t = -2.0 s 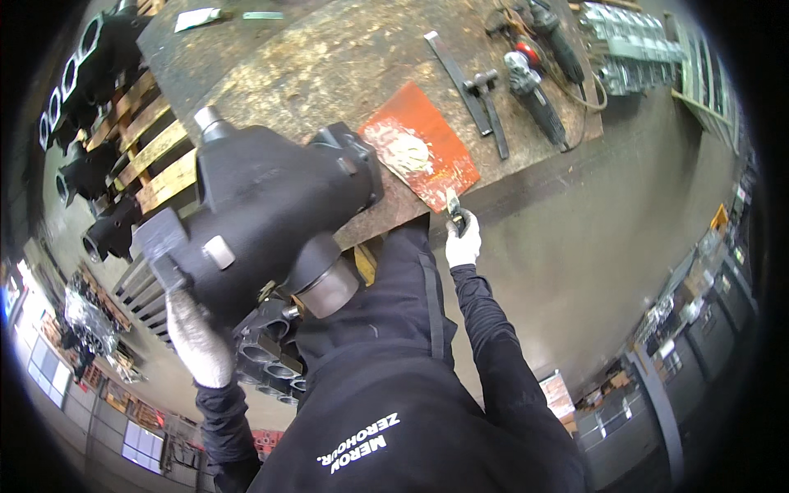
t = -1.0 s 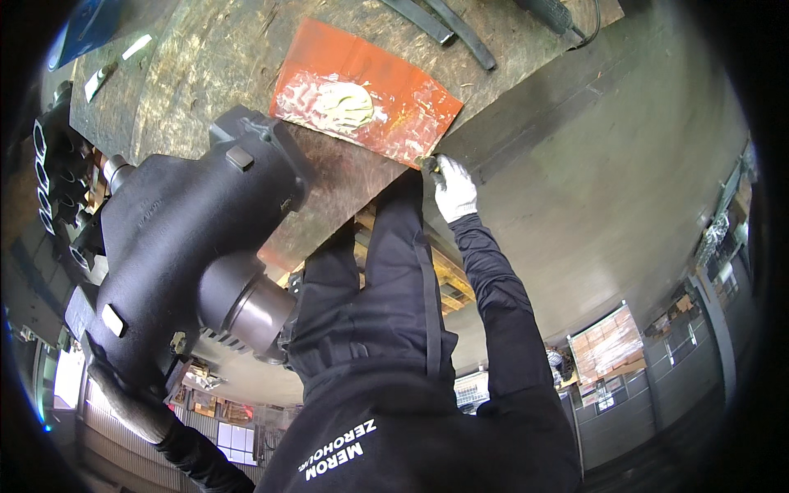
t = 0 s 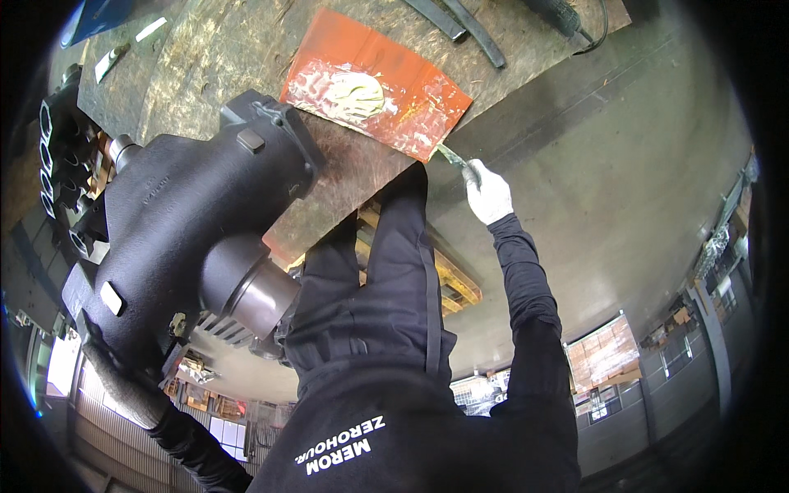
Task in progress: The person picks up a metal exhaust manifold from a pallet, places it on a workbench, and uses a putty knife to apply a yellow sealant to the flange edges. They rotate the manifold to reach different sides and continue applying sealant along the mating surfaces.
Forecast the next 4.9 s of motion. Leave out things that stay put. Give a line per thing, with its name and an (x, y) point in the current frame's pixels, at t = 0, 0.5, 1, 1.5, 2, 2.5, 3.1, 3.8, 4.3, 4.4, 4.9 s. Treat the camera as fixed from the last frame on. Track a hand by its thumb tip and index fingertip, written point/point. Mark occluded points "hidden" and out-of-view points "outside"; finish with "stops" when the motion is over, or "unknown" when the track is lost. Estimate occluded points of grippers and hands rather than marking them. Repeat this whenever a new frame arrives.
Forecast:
dark cast metal manifold: (187, 219) (187, 219) (160, 253) (138, 267) (157, 255) (149, 261) (159, 253) (148, 269) (158, 258) stops
putty knife: (459, 163) (455, 167) (375, 179) (133, 340) (136, 347) (134, 347) (145, 354) stops
left hand: (83, 348)/(80, 314) (85, 347)/(81, 315) (110, 336)/(134, 318) (143, 333)/(152, 314) (183, 321)/(162, 309) (174, 322)/(156, 310) (190, 323)/(170, 309) (178, 329)/(157, 317) (190, 320)/(167, 309) (188, 322)/(162, 313) (184, 321)/(168, 307)
right hand: (466, 172)/(469, 169) (464, 172)/(466, 169) (386, 226)/(376, 191) (165, 369)/(139, 336) (165, 376)/(139, 346) (162, 376)/(138, 346) (184, 387)/(152, 362) (182, 385)/(151, 362) (170, 373)/(141, 351) stops

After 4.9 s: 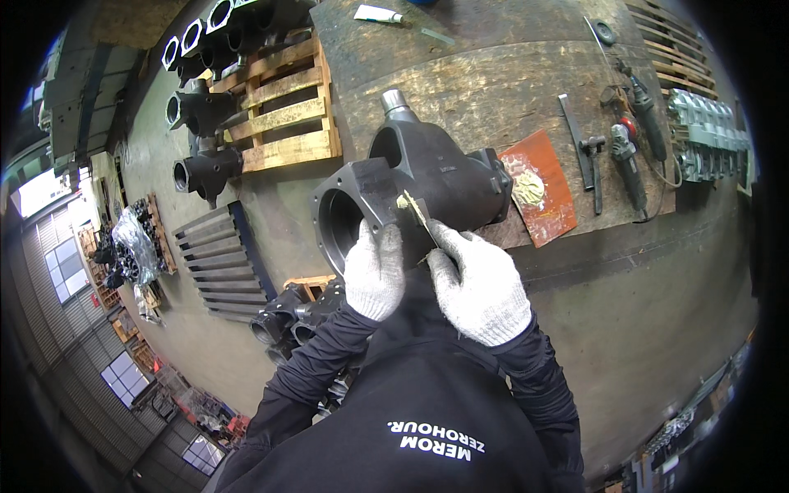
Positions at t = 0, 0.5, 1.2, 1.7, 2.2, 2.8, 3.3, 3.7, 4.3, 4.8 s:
dark cast metal manifold: (417, 185) (414, 185) (420, 189) (429, 176) (416, 186) (406, 182) (434, 189) (433, 208) (427, 238) (433, 233)
putty knife: (427, 227) (416, 226) (469, 202) (516, 197) (501, 203) (503, 209) (535, 136) (497, 118) (536, 190) (542, 213)
left hand: (395, 239)/(371, 222) (399, 240)/(374, 218) (388, 238)/(375, 222) (341, 159)/(348, 182) (301, 161)/(310, 171) (295, 160)/(299, 181) (387, 241)/(360, 227) (381, 316)/(374, 289) (402, 347)/(380, 295) (382, 306)/(368, 289)
right hand: (441, 257)/(439, 226) (432, 254)/(429, 227) (482, 234)/(474, 211) (505, 206)/(506, 208) (501, 215)/(495, 215) (489, 219)/(493, 219) (526, 141)/(512, 136) (498, 119)/(478, 119) (531, 178)/(522, 179) (540, 203)/(530, 212)

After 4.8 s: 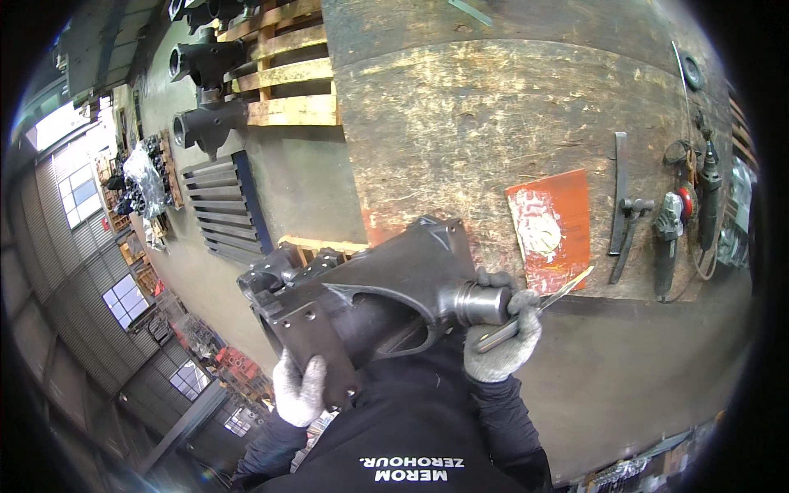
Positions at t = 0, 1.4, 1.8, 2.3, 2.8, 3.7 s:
dark cast metal manifold: (385, 302) (341, 294) (351, 304) (380, 305) (406, 327) (495, 240)
putty knife: (533, 312) (589, 285) (590, 267) (591, 263) (583, 269) hidden
left hand: (315, 361)/(308, 334) (275, 336)/(278, 314) (283, 336)/(283, 321) (325, 336)/(323, 316) (426, 337)/(390, 326) (364, 322)/(373, 313)
right hand: (531, 307)/(517, 307) (560, 291)/(568, 279) (591, 286)/(601, 270) (605, 262)/(602, 253) (593, 246)/(605, 225) (599, 132)/(603, 129)

